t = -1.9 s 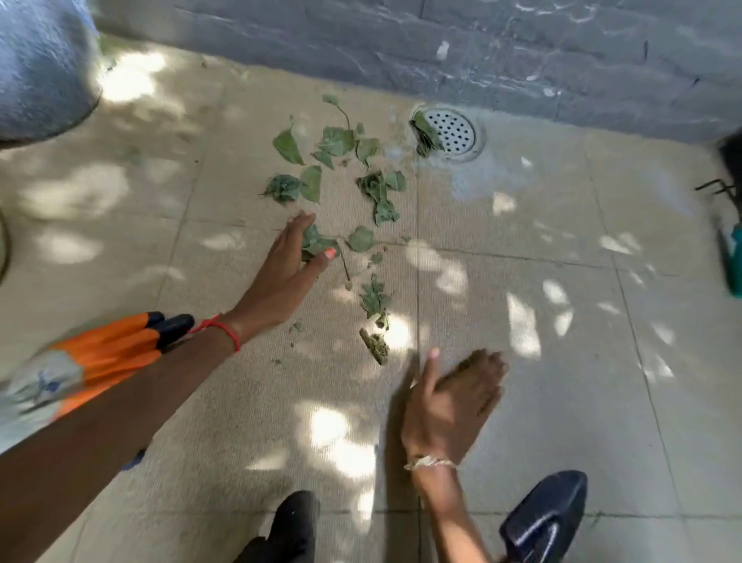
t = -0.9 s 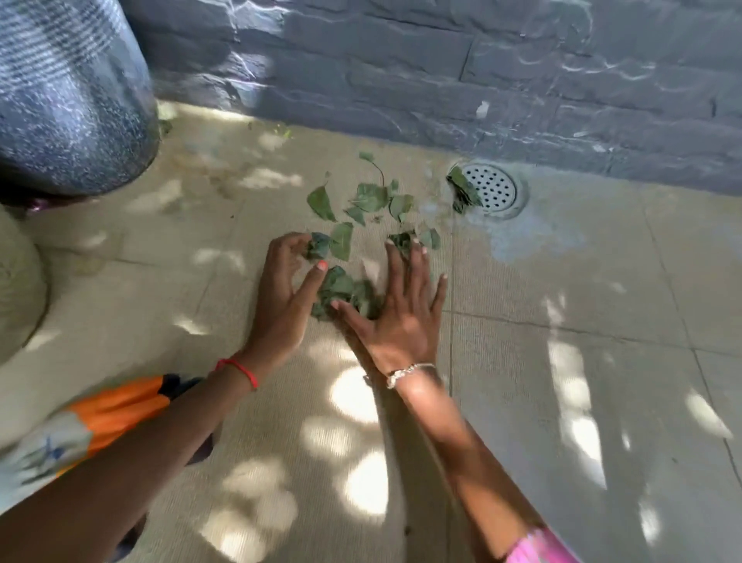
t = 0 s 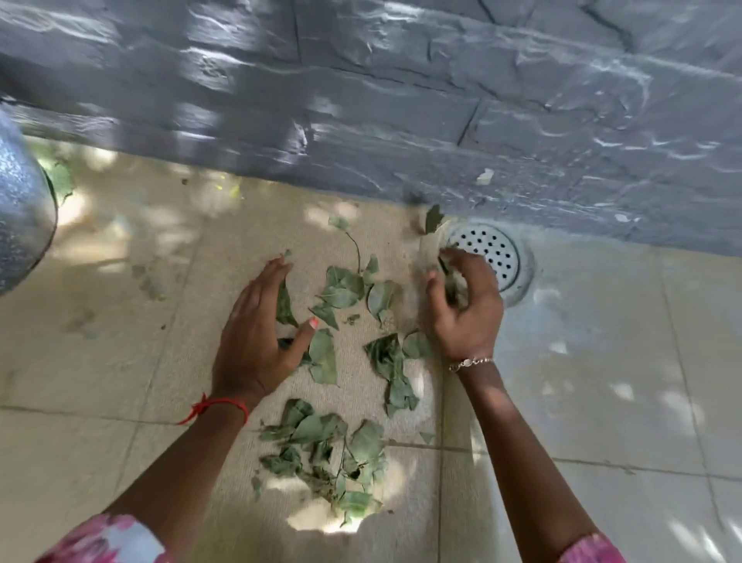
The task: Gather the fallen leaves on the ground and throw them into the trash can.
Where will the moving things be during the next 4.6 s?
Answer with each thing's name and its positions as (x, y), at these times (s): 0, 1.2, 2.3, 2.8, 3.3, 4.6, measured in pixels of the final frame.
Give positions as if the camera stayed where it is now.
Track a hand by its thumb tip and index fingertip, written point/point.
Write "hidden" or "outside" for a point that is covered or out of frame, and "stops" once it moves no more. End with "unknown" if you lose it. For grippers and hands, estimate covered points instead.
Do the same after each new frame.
bunch of green leaves: (345, 389) (334, 371) (329, 413) (329, 444) (336, 508) (331, 547)
left hand: (315, 315)/(290, 260) (317, 312)/(289, 252) (325, 346)/(337, 306) (324, 402)/(341, 360) (327, 482)/(344, 418) (342, 552)/(358, 469)
right hand: (432, 267)/(440, 247) (360, 257)/(369, 223) (352, 361)/(356, 316) (339, 397)/(327, 358) (360, 491)/(358, 432) outside/(357, 469)

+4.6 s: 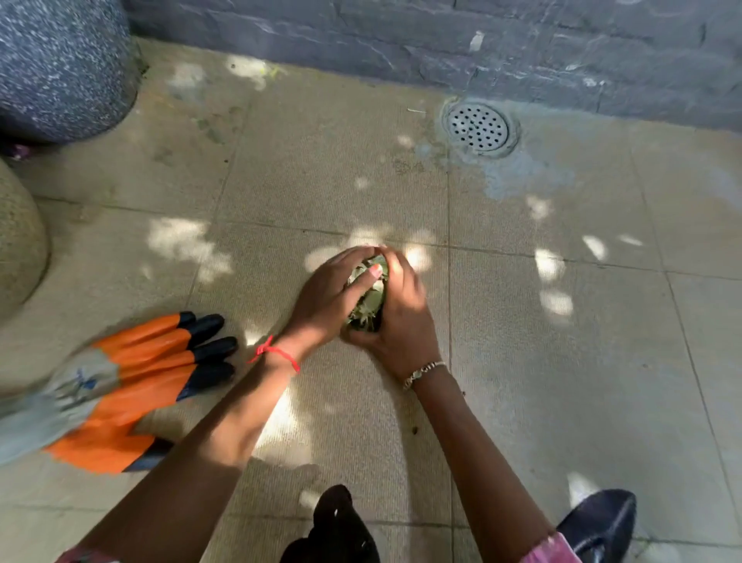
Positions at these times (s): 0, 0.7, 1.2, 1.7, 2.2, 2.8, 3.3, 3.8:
bunch of green leaves: (368, 295) (313, 293) (292, 287) (280, 282) (268, 278) (300, 292) (275, 319) (274, 302)
left hand: (379, 267)/(384, 253) (323, 262)/(337, 243) (277, 252)/(270, 242) (268, 250)/(263, 239) (260, 244)/(254, 244) (297, 253)/(321, 256) (284, 264)/(322, 243) (268, 263)/(283, 269)
right hand: (332, 322)/(385, 249) (314, 301)/(324, 242) (324, 342)/(382, 260) (296, 300)/(307, 262) (336, 266)/(349, 280) (323, 216)/(321, 264) (269, 267)/(290, 226) (384, 261)/(407, 236)

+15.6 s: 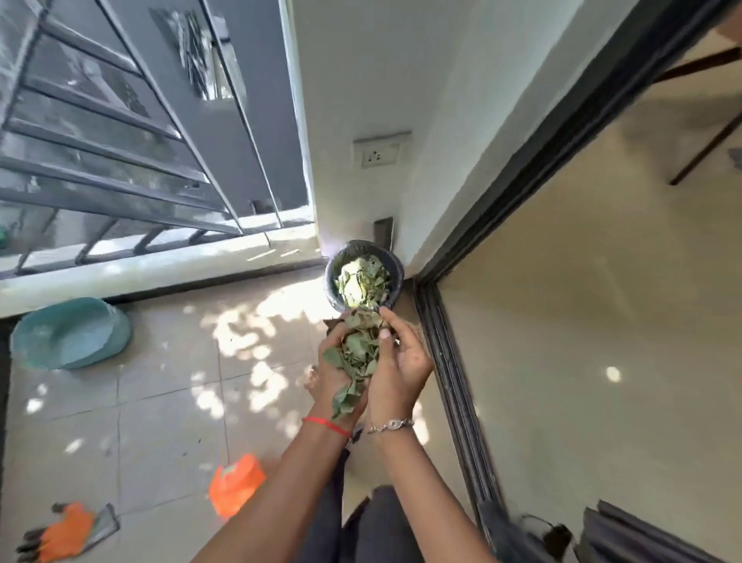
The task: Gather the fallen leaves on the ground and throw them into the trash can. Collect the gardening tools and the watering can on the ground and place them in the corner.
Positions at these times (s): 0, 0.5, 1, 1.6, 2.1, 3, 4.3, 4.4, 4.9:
bunch of green leaves: (356, 354) (358, 295) (359, 271) (359, 271) hidden hidden hidden hidden hidden

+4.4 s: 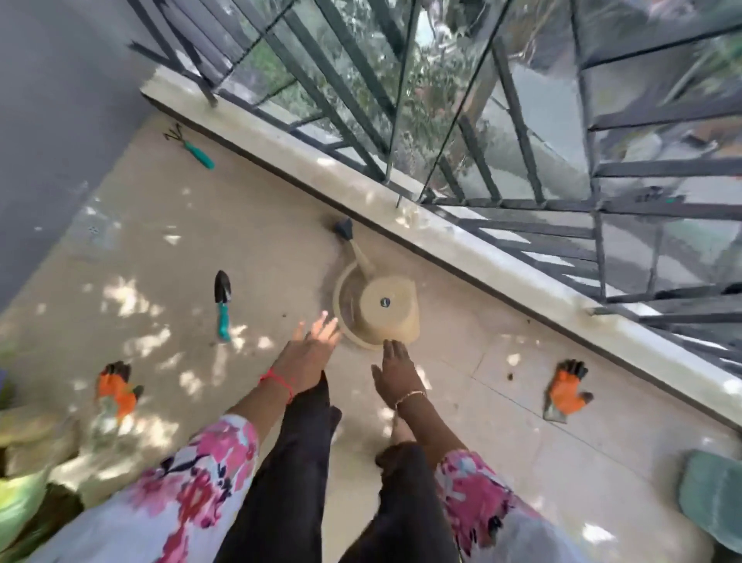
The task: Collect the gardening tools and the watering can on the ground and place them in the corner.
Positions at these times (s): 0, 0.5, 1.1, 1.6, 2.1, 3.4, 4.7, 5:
beige watering can: (383, 308) (383, 308) (397, 304) (404, 314) (519, 392) (733, 444) (713, 441) (713, 441)
left hand: (308, 372)/(320, 354) (316, 310)/(330, 293) (329, 298)/(343, 294) (361, 309)/(372, 306) (508, 389)/(513, 384) (722, 444)/(728, 442) (702, 447)/(703, 438) (574, 465)/(598, 452)
right hand: (375, 363)/(387, 335) (332, 321)/(342, 302) (342, 325)/(348, 314) (390, 334)/(387, 317) (546, 421)/(536, 405) outside (701, 475)/(702, 449) (623, 481)/(630, 460)

